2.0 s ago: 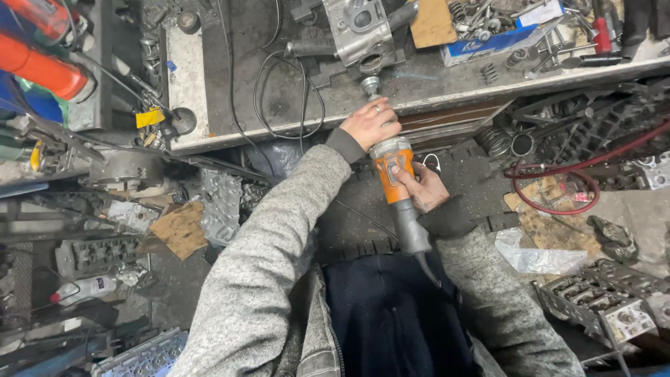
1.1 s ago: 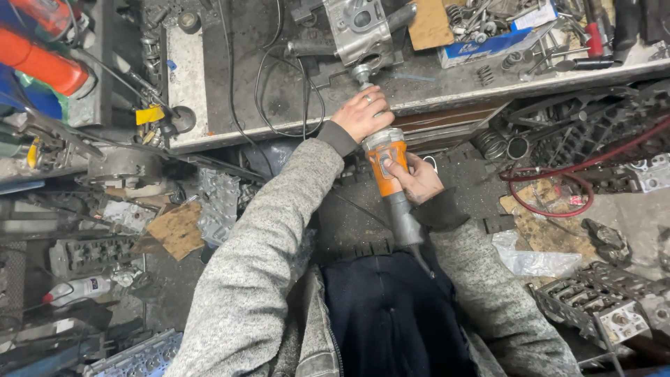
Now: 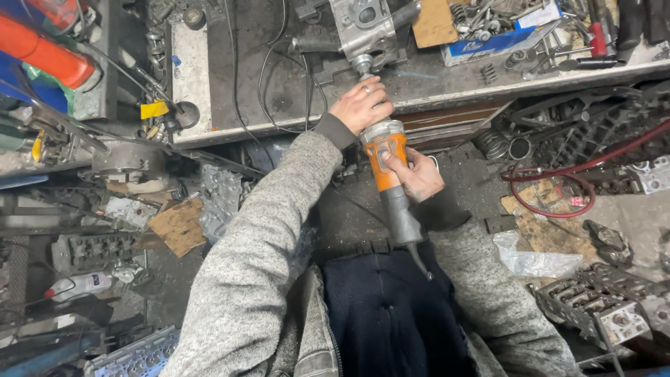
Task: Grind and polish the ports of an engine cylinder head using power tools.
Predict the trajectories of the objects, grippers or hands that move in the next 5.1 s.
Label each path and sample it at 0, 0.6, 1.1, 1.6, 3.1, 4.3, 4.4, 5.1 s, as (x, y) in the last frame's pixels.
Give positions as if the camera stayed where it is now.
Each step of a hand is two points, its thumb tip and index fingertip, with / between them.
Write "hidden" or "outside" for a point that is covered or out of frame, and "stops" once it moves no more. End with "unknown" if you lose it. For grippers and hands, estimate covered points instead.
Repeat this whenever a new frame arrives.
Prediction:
orange and grey die grinder: (386, 158) (387, 159) (394, 160) (402, 160) (418, 156) (408, 169) (408, 170) (402, 173)
left hand: (378, 114)/(385, 107) (378, 117)/(385, 109) (385, 117)/(392, 110) (393, 115)/(398, 110) (410, 110)/(418, 105) (402, 128)/(409, 123) (401, 130)/(410, 123) (394, 133)/(402, 126)
right hand: (387, 155)/(385, 152) (389, 156)/(386, 154) (395, 158)/(391, 153) (404, 157)/(398, 153) (424, 149)/(416, 149) (410, 168)/(408, 161) (411, 168)/(406, 162) (403, 172)/(401, 164)

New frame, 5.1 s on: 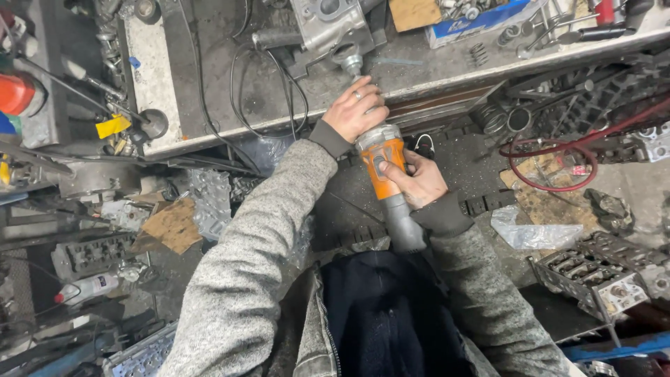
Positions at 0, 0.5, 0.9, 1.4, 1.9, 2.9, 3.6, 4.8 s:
orange and grey die grinder: (384, 163) (390, 163) (400, 158) (385, 170) (360, 189) (354, 163) (368, 163) (373, 170)
left hand: (374, 120)/(382, 112) (382, 115)/(390, 110) (391, 111)/(399, 104) (378, 112)/(385, 103) (353, 131)/(359, 126) (351, 118)/(358, 110) (361, 113)/(369, 104) (368, 131)/(374, 123)
right hand: (384, 164)/(383, 153) (391, 164)/(391, 155) (400, 160)/(400, 150) (386, 166)/(385, 154) (357, 186)/(370, 168) (354, 165)/(364, 153) (365, 162)/(364, 149) (374, 172)/(375, 165)

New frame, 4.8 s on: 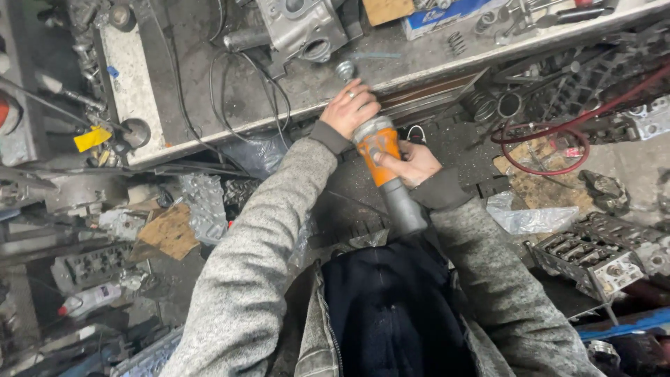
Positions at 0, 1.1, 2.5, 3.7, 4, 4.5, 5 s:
orange and grey die grinder: (379, 152) (196, 80) (209, 75) stops
metal engine cylinder head: (298, 24) (298, 24) outside outside outside outside outside
left hand: (369, 116)/(375, 108) (221, 87)/(163, 78) outside outside outside outside (274, 3)/outside
right hand: (378, 156)/(377, 150) (337, 134)/(333, 125) outside/(306, 22) outside outside outside outside

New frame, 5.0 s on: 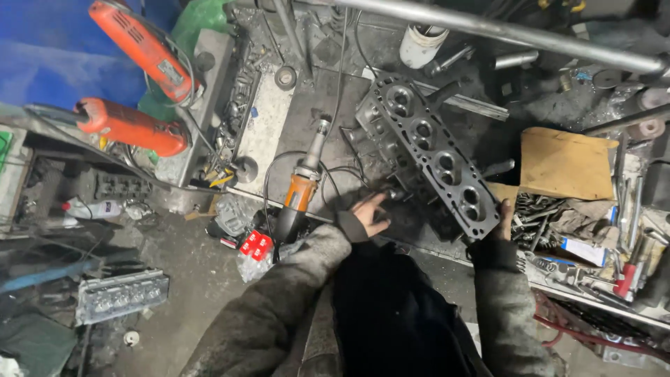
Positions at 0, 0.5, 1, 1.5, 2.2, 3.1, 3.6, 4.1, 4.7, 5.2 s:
orange and grey die grinder: (301, 188) (301, 188) (265, 199) (248, 186) stops
metal engine cylinder head: (429, 159) (440, 160) (399, 127) stops
red die grinder: (147, 52) (147, 52) (147, 52) (147, 52) (147, 52) (46, 22) outside outside (159, 325) (237, 238)
power plug with yellow tag: (224, 177) (224, 177) (224, 177) (224, 177) (224, 177) (224, 177) (224, 177) (224, 177) (208, 153) (197, 165)
left hand: (388, 220)/(383, 194) (413, 244)/(412, 214) (234, 209)/(228, 193) (201, 265)/(200, 256) (113, 167)/(68, 148) (56, 40)/outside outside outside (180, 323)/(171, 276) (247, 267)/(243, 268)
right hand: (512, 199)/(485, 189) (542, 199)/(509, 193) (259, 196)/(260, 162) (57, 61)/(61, 7) (39, 35)/(29, 19) outside (189, 32)/(174, 14) (270, 180)/(267, 184) (210, 153)/(227, 135) (198, 193)/(194, 201)

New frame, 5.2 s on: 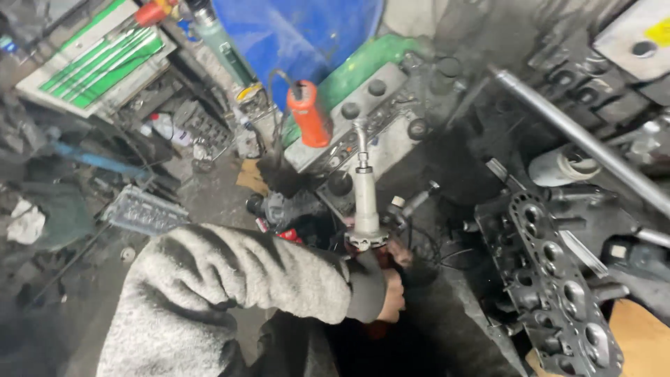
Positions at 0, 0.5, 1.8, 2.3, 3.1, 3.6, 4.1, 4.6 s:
metal engine cylinder head: (550, 283) (550, 283) (550, 283) (550, 283) (550, 283) (550, 283) (589, 282) outside
red die grinder: (372, 267) (377, 219) (349, 226) (345, 254) (387, 309) (364, 287) (366, 266) (428, 267)
power plug with yellow tag: (405, 196) (423, 229) hidden (579, 80) (629, 62) stops
left hand: (382, 314)/(378, 311) (451, 214)/(437, 185) (402, 213)/(394, 200) (404, 221)/(390, 214) (438, 347)/(445, 293) (414, 319)/(422, 270) (417, 296)/(448, 250) (483, 315)/(535, 274)
right hand: (383, 214)/(368, 213) (419, 237)/(428, 220) (566, 68)/(564, 72) (567, 72)/(591, 82) (421, 338)/(407, 324) (526, 270)/(508, 262) (584, 285)/(569, 285) (495, 315)/(550, 277)

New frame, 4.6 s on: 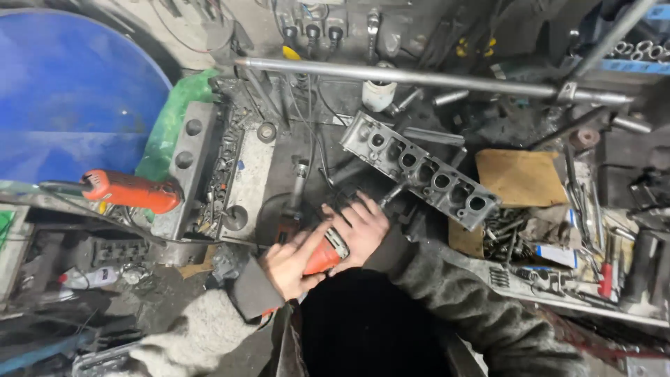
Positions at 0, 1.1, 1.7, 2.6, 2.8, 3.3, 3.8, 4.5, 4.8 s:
red die grinder: (314, 259) (364, 216) (385, 176) (404, 145) (401, 138) (402, 160) (392, 151) (390, 143) (395, 148)
left hand: (321, 275)/(324, 216) (404, 205)/(409, 159) (451, 170)/(457, 130) (448, 170)/(445, 118) (440, 157)/(430, 100) (435, 172)/(437, 124) (433, 171)/(440, 122) (433, 164)/(433, 118) (436, 170)/(437, 122)
right hand: (326, 267)/(330, 210) (391, 216)/(389, 157) (379, 185)/(403, 139) (405, 154)/(412, 113) (412, 145)/(418, 113) (416, 168)/(416, 128) (411, 162)/(413, 124) (415, 161)/(409, 123) (419, 166)/(413, 123)

